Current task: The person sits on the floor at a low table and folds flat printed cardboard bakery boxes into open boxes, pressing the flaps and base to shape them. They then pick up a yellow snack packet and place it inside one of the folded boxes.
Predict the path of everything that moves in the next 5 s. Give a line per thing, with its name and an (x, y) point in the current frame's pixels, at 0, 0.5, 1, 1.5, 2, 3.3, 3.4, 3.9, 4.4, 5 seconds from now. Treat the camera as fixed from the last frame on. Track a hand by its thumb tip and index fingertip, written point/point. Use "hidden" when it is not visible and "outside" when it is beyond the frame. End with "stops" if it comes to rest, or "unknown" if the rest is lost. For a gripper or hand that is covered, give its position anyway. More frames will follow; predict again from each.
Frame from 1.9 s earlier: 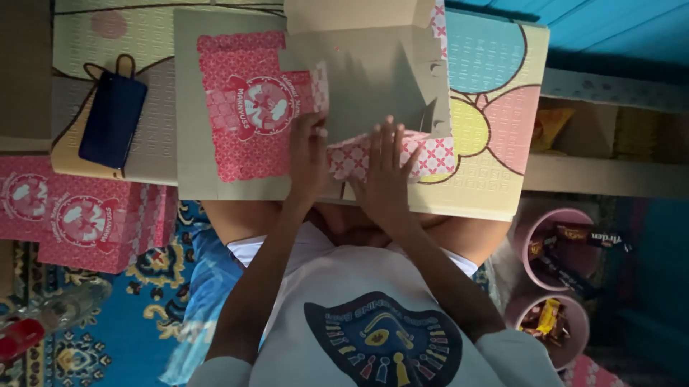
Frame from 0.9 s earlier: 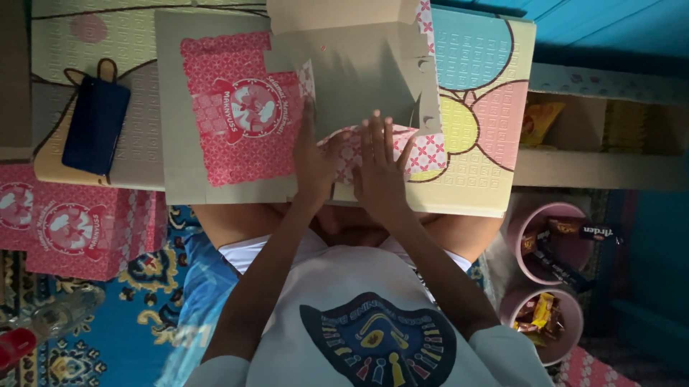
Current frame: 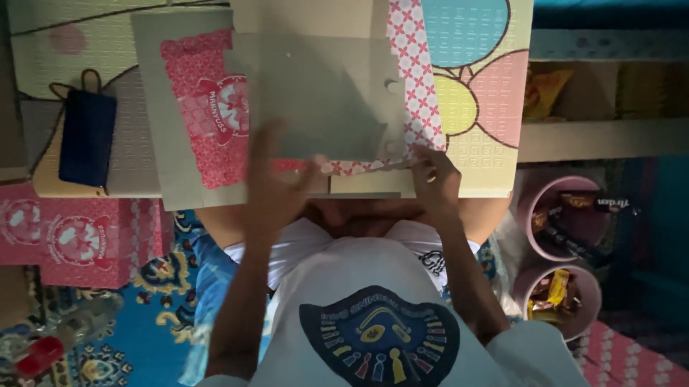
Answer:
left hand: (328, 166)/(285, 123) (386, 153)/(374, 139) (377, 153)/(371, 141) (373, 151)/(371, 142) stops
right hand: (418, 162)/(416, 147) (410, 160)/(409, 147) (411, 158)/(409, 151) (405, 155)/(406, 152) (384, 158)/(387, 157) (380, 156)/(379, 162) (380, 155)/(378, 162) (379, 155)/(378, 164) (386, 155)/(384, 161) (389, 153)/(385, 155)

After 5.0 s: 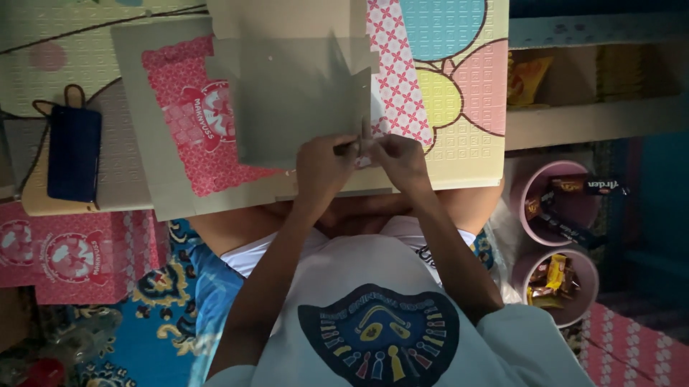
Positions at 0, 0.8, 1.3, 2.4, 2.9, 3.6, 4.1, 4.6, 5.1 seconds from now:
pink patterned cardboard bakery box with scalloped lid: (294, 65) (292, 64) (296, 62) (306, 71) (305, 64) (302, 59) (302, 55) (300, 52) (299, 48)
left hand: (351, 145)/(354, 137) (355, 147)/(356, 132) (255, 153)/(238, 127) (282, 174)/(259, 124) (273, 161)/(254, 109) (267, 149)/(250, 104) (268, 149)/(249, 103) (266, 148)/(250, 104) (259, 149)/(245, 103)
right hand: (372, 147)/(369, 150) (368, 140)/(369, 146) (369, 150)/(378, 100) (382, 152)/(381, 93) (392, 143)/(380, 81) (383, 120)/(380, 85) (380, 118)/(381, 97) (379, 115)/(376, 98) (385, 114)/(381, 96)

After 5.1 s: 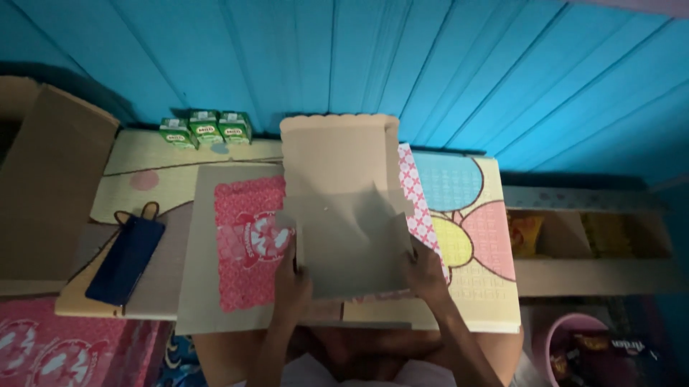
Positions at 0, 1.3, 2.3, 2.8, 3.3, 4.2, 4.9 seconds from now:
left hand: (299, 275)/(298, 235) (309, 273)/(303, 236) (310, 279)/(301, 236) (308, 280)/(299, 241) (311, 288)/(301, 243) (308, 283)/(299, 242) (306, 276)/(296, 237)
right hand: (409, 258)/(406, 244) (411, 260)/(406, 251) (408, 271)/(408, 235) (406, 269)/(403, 232) (402, 290)/(403, 241) (407, 279)/(410, 237) (403, 267)/(406, 232)

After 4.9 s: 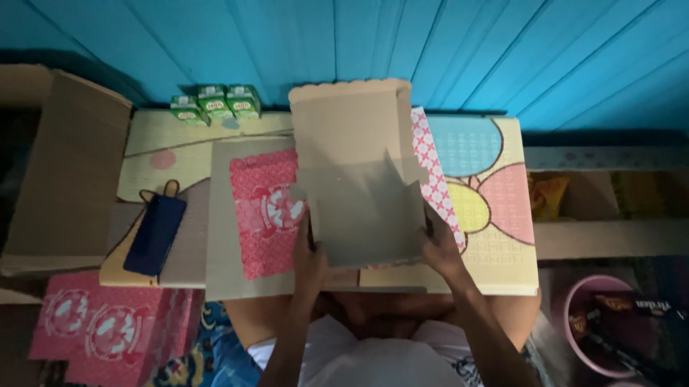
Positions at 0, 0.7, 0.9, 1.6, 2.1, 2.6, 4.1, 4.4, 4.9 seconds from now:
left hand: (321, 246)/(308, 208) (317, 243)/(303, 203) (318, 246)/(305, 206) (323, 241)/(310, 204) (321, 236)/(307, 199) (316, 242)/(306, 201) (322, 233)/(309, 198) (322, 231)/(309, 195) (321, 227)/(308, 189)
right hand: (418, 232)/(420, 197) (420, 228)/(420, 195) (426, 231)/(417, 198) (418, 229)/(420, 198) (419, 222)/(420, 192) (421, 221)/(420, 192) (425, 219)/(422, 188) (422, 221)/(419, 189) (423, 213)/(418, 178)

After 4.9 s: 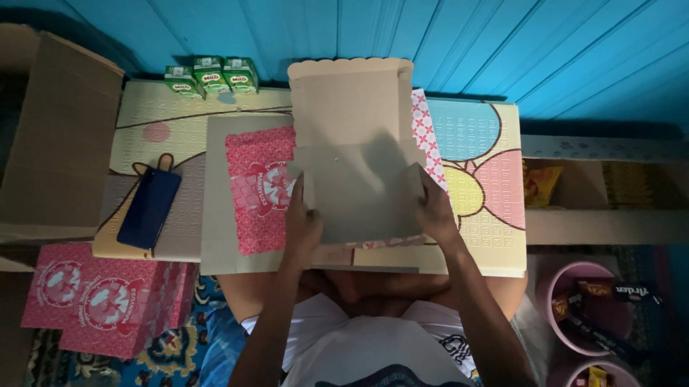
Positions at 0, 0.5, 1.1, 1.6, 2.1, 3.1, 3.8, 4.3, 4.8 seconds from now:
pink patterned cardboard bakery box with scalloped lid: (356, 153) (356, 151) (358, 156) (360, 172) (359, 175) (364, 173) stops
left hand: (314, 214)/(302, 175) (309, 212)/(298, 173) (307, 217)/(302, 173) (292, 212)/(298, 168) (373, 243)/(380, 213) (395, 259)/(404, 234) (393, 255)/(401, 232) (394, 255)/(397, 227) (304, 172)/(288, 142)
right hand: (417, 202)/(415, 168) (422, 203)/(419, 168) (423, 211)/(417, 174) (397, 245)/(414, 205) (426, 222)/(433, 199) (416, 201)/(410, 190) (412, 227)/(406, 204) (404, 226)/(402, 209) (406, 228)/(408, 201)

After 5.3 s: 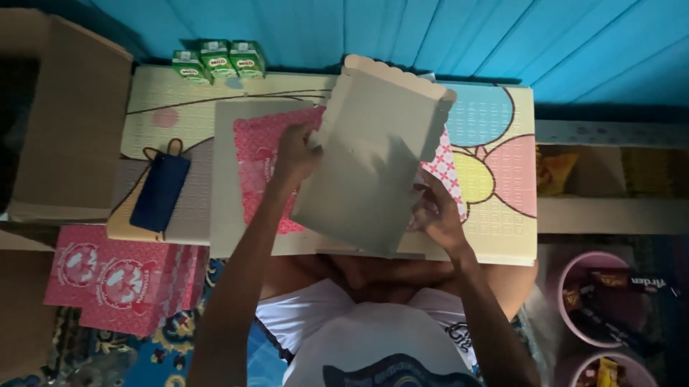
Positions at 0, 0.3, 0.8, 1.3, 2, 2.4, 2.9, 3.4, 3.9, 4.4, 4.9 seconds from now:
pink patterned cardboard bakery box with scalloped lid: (371, 157) (374, 157) (376, 155) (379, 154) (382, 151) (379, 151) (368, 155) (353, 160) (348, 163) (351, 167) (344, 165)
left hand: (322, 150)/(316, 131) (325, 152)/(333, 129) (328, 146)/(339, 130) (323, 127)/(328, 140) (320, 135)/(318, 140) (319, 139)/(312, 125) (309, 148)/(299, 129) (299, 168)/(294, 154) (291, 175)/(289, 164) (281, 176)/(244, 159) (386, 183)/(379, 178)
right hand: (419, 214)/(421, 174) (419, 210)/(424, 173) (424, 210)/(427, 172) (424, 206)/(420, 181) (420, 205)/(429, 188) (418, 197)/(430, 181) (414, 177)/(422, 171) (401, 168)/(402, 167) (395, 175)/(400, 167) (392, 185)/(397, 177) (385, 194)/(394, 182)

